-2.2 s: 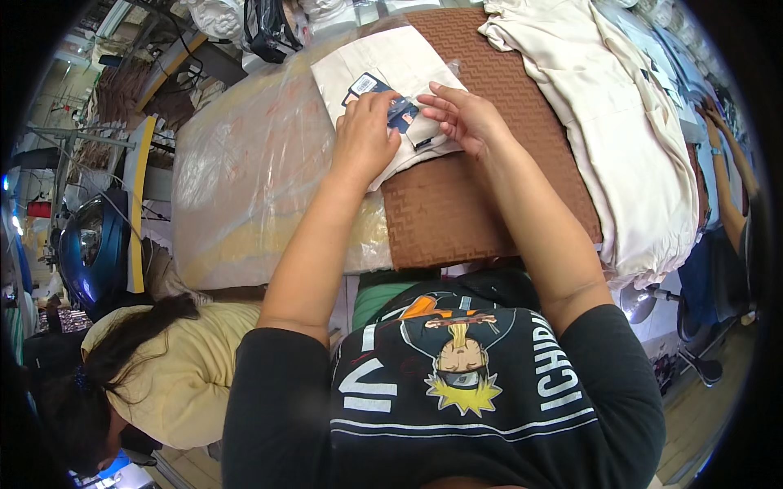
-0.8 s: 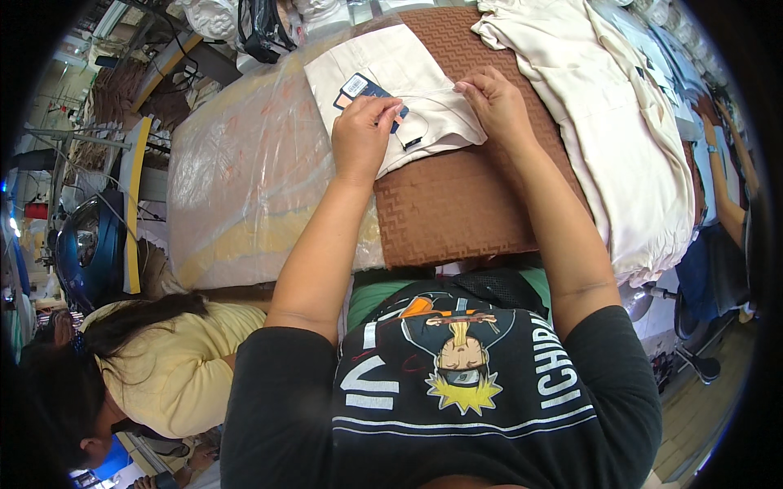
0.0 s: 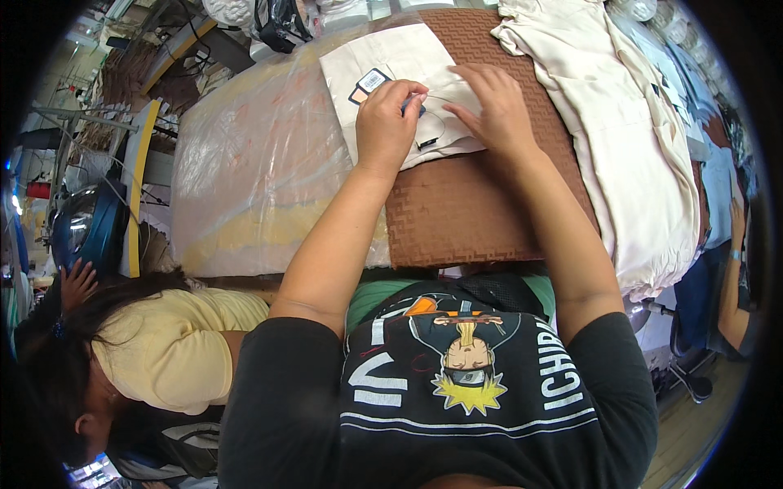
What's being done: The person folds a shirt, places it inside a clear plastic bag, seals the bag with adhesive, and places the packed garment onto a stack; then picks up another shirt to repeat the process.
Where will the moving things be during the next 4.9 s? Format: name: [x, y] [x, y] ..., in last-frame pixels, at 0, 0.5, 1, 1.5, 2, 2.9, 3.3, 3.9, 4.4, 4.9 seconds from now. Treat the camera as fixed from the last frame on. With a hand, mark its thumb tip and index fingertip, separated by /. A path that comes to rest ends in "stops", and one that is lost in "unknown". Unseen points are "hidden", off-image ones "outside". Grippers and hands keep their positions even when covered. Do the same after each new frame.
folded cream shirt with blue tag: [399, 90] [400, 86] [407, 92] [423, 133] [405, 103] [400, 110] stops
clear plastic bag: [406, 98] [409, 96] [413, 105] [432, 145] [414, 116] [406, 103] [413, 130] [419, 135] [443, 162] [442, 162]
left hand: [417, 96]/[417, 91] [421, 99]/[417, 90] [419, 117]/[421, 109] [455, 181]/[465, 166] [458, 177]/[469, 164] [464, 176]/[474, 159] [481, 203]/[492, 187] [483, 235]/[493, 198] [427, 149]/[426, 110] [468, 195]/[483, 155]
right hand: [451, 98]/[457, 74] [444, 89]/[442, 87] [426, 155]/[424, 159] [453, 193]/[447, 199] [448, 157]/[438, 162] [420, 126]/[417, 133] [411, 189]/[410, 152] [393, 170]/[399, 126] [449, 228]/[445, 179] [516, 263]/[519, 221]

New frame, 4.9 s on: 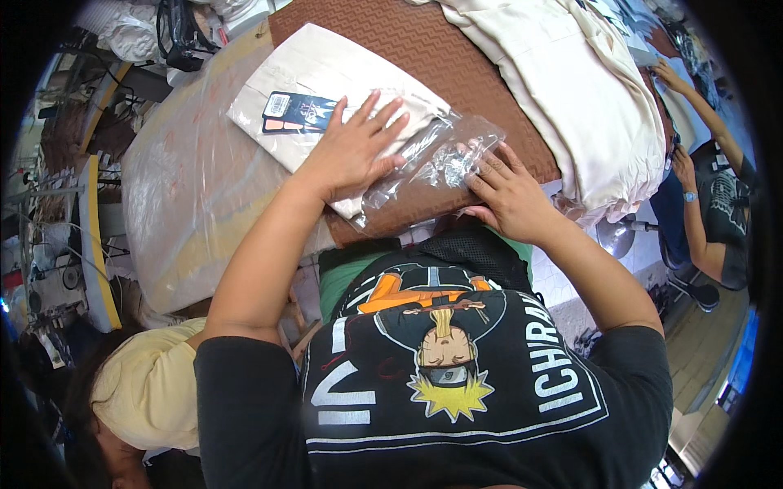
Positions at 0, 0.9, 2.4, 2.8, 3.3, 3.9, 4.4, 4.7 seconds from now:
folded cream shirt with blue tag: [336, 112] [347, 133] [356, 61] [356, 61] [356, 61] [353, 60] [363, 89] [367, 88]
clear plastic bag: [365, 130] [370, 138] [374, 91] [374, 91] [369, 88] [368, 87] [372, 109] [378, 115]
left hand: [399, 155]/[406, 111] [407, 108]/[421, 88] [303, 141]/[289, 137] [318, 150]/[320, 160] [319, 159]/[329, 122] [322, 153]/[332, 134] [324, 190]/[318, 159] [330, 181]/[335, 157]
right hand: [471, 212]/[463, 168] [549, 150]/[542, 136] [486, 108]/[490, 110] [470, 120]/[477, 125] [463, 119]/[455, 75] [462, 109]/[440, 96] [469, 128]/[456, 120] [479, 139]/[463, 107]

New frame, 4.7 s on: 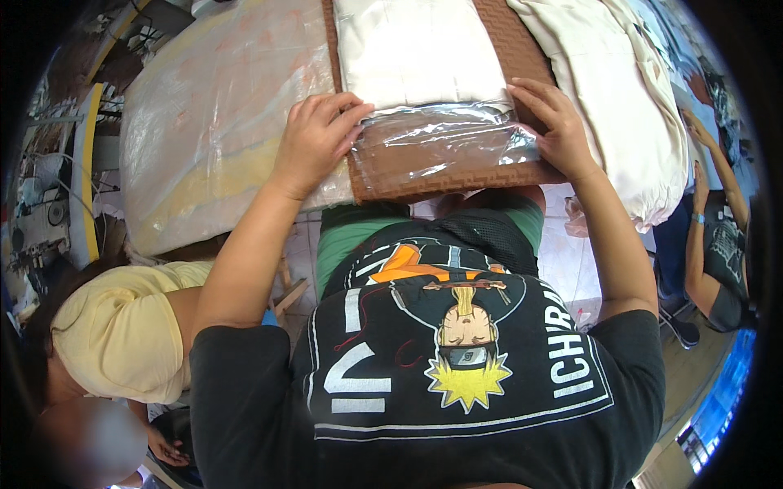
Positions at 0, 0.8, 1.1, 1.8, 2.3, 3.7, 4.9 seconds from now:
folded cream shirt with blue tag: [416, 44] [415, 46] [415, 46] [415, 46] [414, 38] outside [413, 31]
clear plastic bag: [423, 73] [418, 57] [418, 57] [432, 84] [431, 68] outside [419, 65]
left hand: [355, 131]/[368, 106] [403, 3]/outside [404, 13]/outside [355, 147]/[371, 119] [370, 90]/[378, 82] outside [321, 108]/[321, 74]
right hand: [518, 122]/[511, 87] [409, 3]/outside [410, 10]/outside [527, 157]/[512, 145] [497, 170]/[499, 116] outside [519, 104]/[526, 72]

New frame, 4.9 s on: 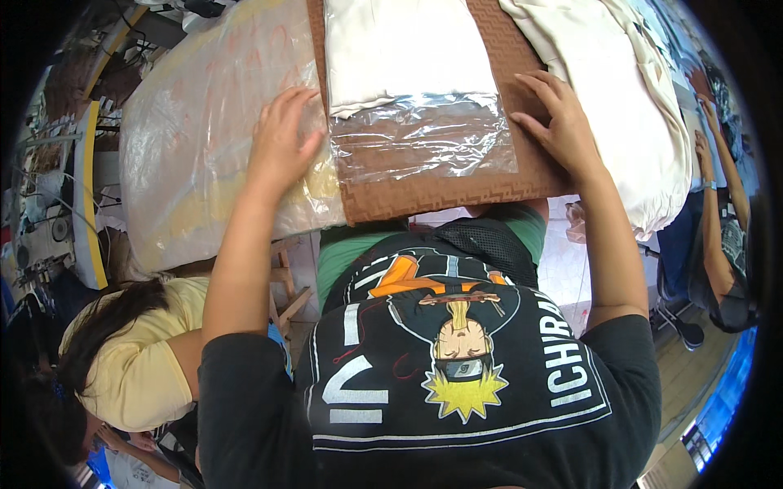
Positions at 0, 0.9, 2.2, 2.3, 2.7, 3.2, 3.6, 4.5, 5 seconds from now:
folded cream shirt with blue tag: [404, 43] [406, 59] [402, 80] stops
left hand: [314, 127]/[312, 92] [334, 143]/[343, 131] [334, 123]/[338, 117] [334, 127]/[340, 125] [332, 124]/[341, 128] [327, 129]/[335, 133] [332, 133]/[336, 136] [328, 105]/[336, 111] [323, 108]/[330, 106]
right hand: [515, 115]/[523, 82] [520, 151]/[504, 118] [501, 110]/[494, 100] [502, 115]/[494, 107] [495, 106]/[493, 110] [509, 118]/[508, 122] [491, 107]/[492, 110] [485, 78]/[487, 83] [483, 76]/[484, 81]

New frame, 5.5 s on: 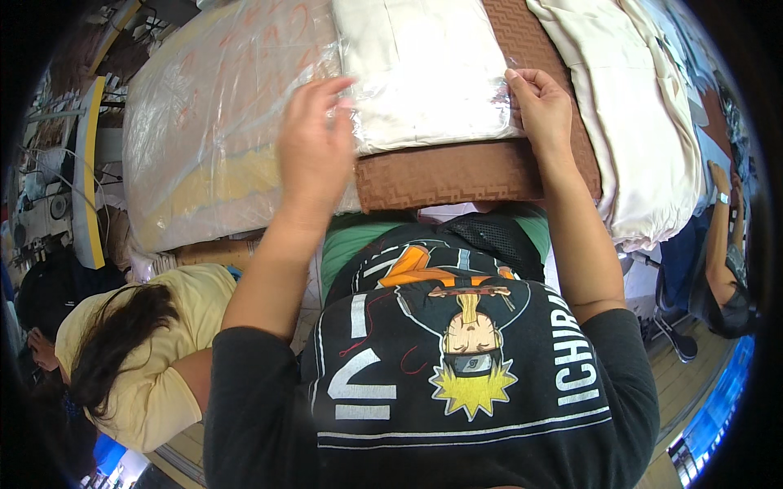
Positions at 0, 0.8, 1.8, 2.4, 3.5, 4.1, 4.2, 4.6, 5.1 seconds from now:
left hand: [360, 106]/[353, 84] [459, 126]/[437, 70] [418, 42]/[392, 4] [422, 38]/[386, 8] [414, 32]/[383, 4] unknown
right hand: [508, 73]/[508, 79] [497, 78]/[509, 46] [421, 23]/outside [425, 26]/outside [423, 28]/outside [422, 29]/outside [422, 26]/outside [458, 10]/outside [447, 35]/[440, 1]

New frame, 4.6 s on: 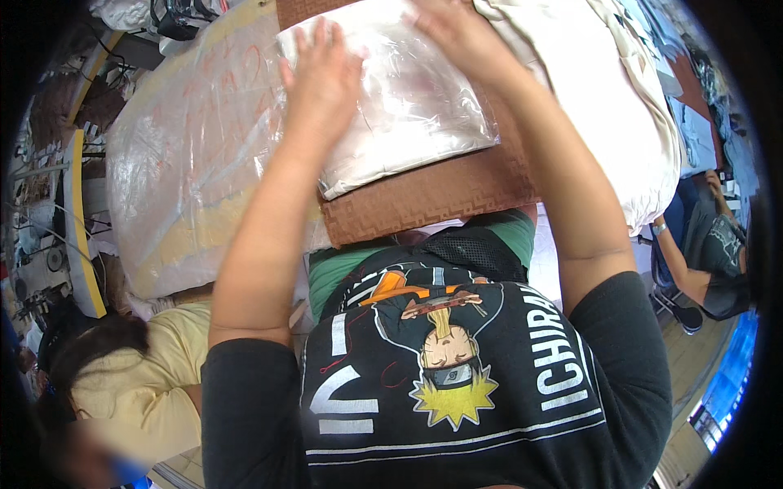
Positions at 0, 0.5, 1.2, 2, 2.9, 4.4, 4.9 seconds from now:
folded cream shirt with blue tag: [387, 93] [387, 93] [387, 93] [387, 93] [365, 65] [388, 142] [389, 151]
clear plastic bag: [389, 95] [389, 95] [389, 95] [389, 95] [364, 62] [388, 142] [390, 152]
left hand: [362, 56]/[328, 28] [368, 75]/[337, 42] [358, 55]/[325, 32] [348, 128]/[333, 84] [296, 140]/[312, 93] [346, 55]/[346, 36] [352, 65]/[355, 43]
right hand: [398, 31]/outside [392, 58]/[381, 23] [368, 47]/[368, 14] [413, 76]/[408, 32] [464, 93]/[455, 76] [403, 42]/[399, 30] [392, 57]/[385, 42]

